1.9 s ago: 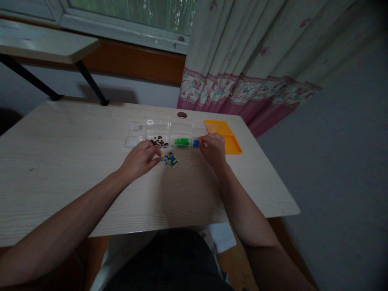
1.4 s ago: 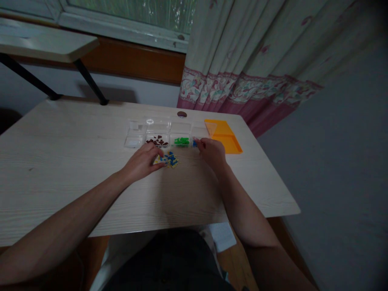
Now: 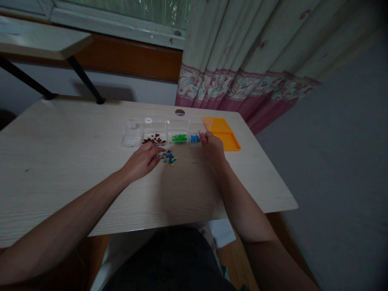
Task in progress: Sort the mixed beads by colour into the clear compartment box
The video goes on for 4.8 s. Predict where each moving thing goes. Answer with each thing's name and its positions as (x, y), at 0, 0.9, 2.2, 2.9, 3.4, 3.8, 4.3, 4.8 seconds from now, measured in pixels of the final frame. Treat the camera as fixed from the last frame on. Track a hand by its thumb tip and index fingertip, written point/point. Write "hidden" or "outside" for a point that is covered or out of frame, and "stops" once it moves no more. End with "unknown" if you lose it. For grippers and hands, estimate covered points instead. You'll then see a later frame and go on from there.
small thin pale tool: hidden hidden hidden (187, 151) (183, 154) (176, 158) stops
right hand: (200, 132)/(203, 139) (199, 132)/(202, 139) (194, 133)/(198, 142) (176, 148)/(179, 150) (173, 151)/(176, 152) (166, 157)/(164, 153) stops

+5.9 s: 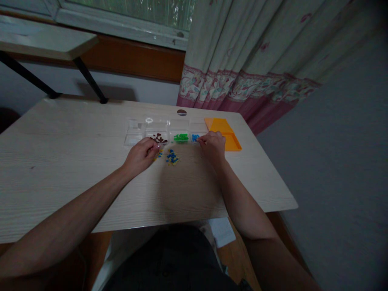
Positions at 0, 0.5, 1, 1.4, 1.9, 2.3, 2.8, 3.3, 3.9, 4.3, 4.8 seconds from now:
small thin pale tool: hidden hidden (205, 141) (205, 141) (205, 141) (204, 143) (178, 158) (176, 160) (176, 161) (178, 159) hidden
small blue bead: hidden hidden hidden hidden hidden hidden (166, 151) (163, 150) (164, 150) (164, 151) (198, 137)
left hand: (159, 146)/(156, 153) (158, 146)/(155, 152) (161, 156)/(158, 154) (161, 157)/(158, 155) (162, 157)/(157, 157) (162, 155)/(156, 157) (163, 152)/(161, 158) (163, 152)/(160, 159) (164, 151)/(160, 159) (163, 150)/(163, 157) (160, 147)/(162, 151)
right hand: (198, 138)/(199, 140) (200, 136)/(199, 139) (200, 136)/(199, 138) (200, 135)/(198, 138) (199, 136)/(198, 138) (198, 136)/(196, 138) (170, 156)/(168, 152) (168, 158)/(165, 155) (168, 158)/(165, 156) (169, 156)/(167, 155) (199, 136)/(198, 137)

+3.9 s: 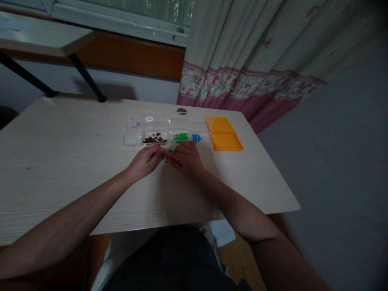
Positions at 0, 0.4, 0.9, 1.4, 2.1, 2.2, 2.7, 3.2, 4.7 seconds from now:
small thin pale tool: (176, 161) (177, 159) hidden hidden hidden (205, 141) (201, 144) (201, 143) (178, 158)
small blue bead: (164, 150) (164, 151) (198, 136) hidden hidden hidden hidden hidden hidden
left hand: (163, 151)/(159, 159) (162, 150)/(163, 157) (159, 147)/(161, 151) (158, 148)/(161, 152) (160, 151)/(159, 151) (162, 154)/(160, 152) (160, 154)/(161, 150) (160, 155)/(160, 152) (165, 148)/(162, 155)
right hand: (167, 159)/(165, 157) (169, 157)/(166, 155) (199, 136)/(198, 137) (199, 138)/(200, 140) (200, 134)/(199, 137) (198, 135)/(197, 138) (193, 137)/(192, 140) (193, 136)/(192, 139) (167, 155)/(164, 150)

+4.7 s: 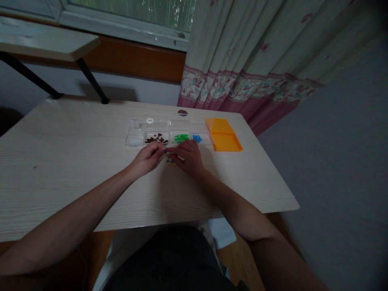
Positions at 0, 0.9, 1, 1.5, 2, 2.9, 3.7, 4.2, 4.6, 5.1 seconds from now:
small thin pale tool: (179, 158) hidden hidden hidden hidden (194, 147) (180, 159) (179, 158) (196, 145) (203, 141)
small blue bead: (166, 150) (200, 139) hidden hidden hidden hidden hidden hidden hidden hidden
small blue bead: hidden hidden hidden hidden hidden hidden (165, 150) (167, 151) (187, 139) (201, 139)
left hand: (166, 148)/(163, 155) (163, 152)/(167, 150) (163, 153)/(167, 151) (162, 154)/(166, 152) (162, 154)/(167, 153) (168, 161)/(168, 160) (164, 148)/(163, 153) stops
right hand: (168, 155)/(166, 150) (200, 137)/(201, 139) (202, 137)/(202, 138) (205, 137)/(205, 137) (206, 134)/(205, 136) (185, 140)/(186, 145) (169, 155)/(165, 150) (169, 155)/(166, 154) (188, 140)/(186, 140) (204, 138)/(203, 140)

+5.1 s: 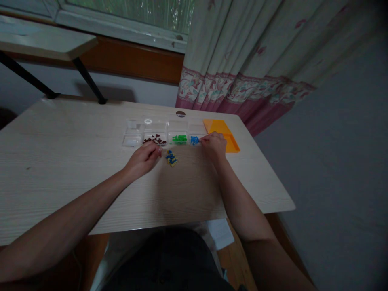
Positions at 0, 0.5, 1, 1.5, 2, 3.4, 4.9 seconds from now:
small thin pale tool: (201, 142) (208, 138) (199, 144) (196, 145) (194, 146) (178, 157) (192, 148)
small blue bead: hidden hidden hidden hidden (168, 156) (165, 149) (181, 141)
left hand: (161, 150)/(160, 156) (161, 153)/(163, 156) (167, 161)/(167, 156) (168, 159)/(167, 157) (167, 158)/(169, 152) (167, 147)/(165, 153) (165, 149)/(168, 148)
right hand: (202, 139)/(201, 141) (204, 134)/(202, 135) (194, 139)/(192, 141) (190, 141)/(189, 143) (188, 142)/(187, 144) (168, 152)/(165, 147) (183, 142)/(181, 139)

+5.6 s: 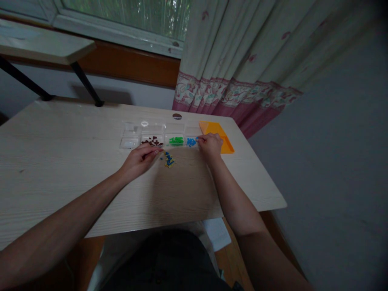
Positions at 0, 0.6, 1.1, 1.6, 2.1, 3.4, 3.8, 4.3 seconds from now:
small thin pale tool: (197, 143) (203, 139) (190, 146) (183, 152) (173, 160) hidden hidden (199, 143)
small blue bead: (161, 158) (161, 158) (160, 155) (159, 152) (158, 149) (198, 142) hidden hidden
left hand: (158, 152)/(163, 151) (159, 160)/(162, 156) (162, 158)/(160, 158) (161, 154)/(160, 156) (158, 147)/(159, 154) (159, 148)/(163, 152) (159, 150)/(163, 153) (163, 162)/(169, 157)
right hand: (199, 139)/(198, 137) (199, 136)/(197, 135) (183, 141)/(182, 141) (174, 148)/(173, 147) (163, 157)/(159, 151) (200, 140)/(200, 142) (202, 138)/(201, 141) (192, 136)/(191, 139)

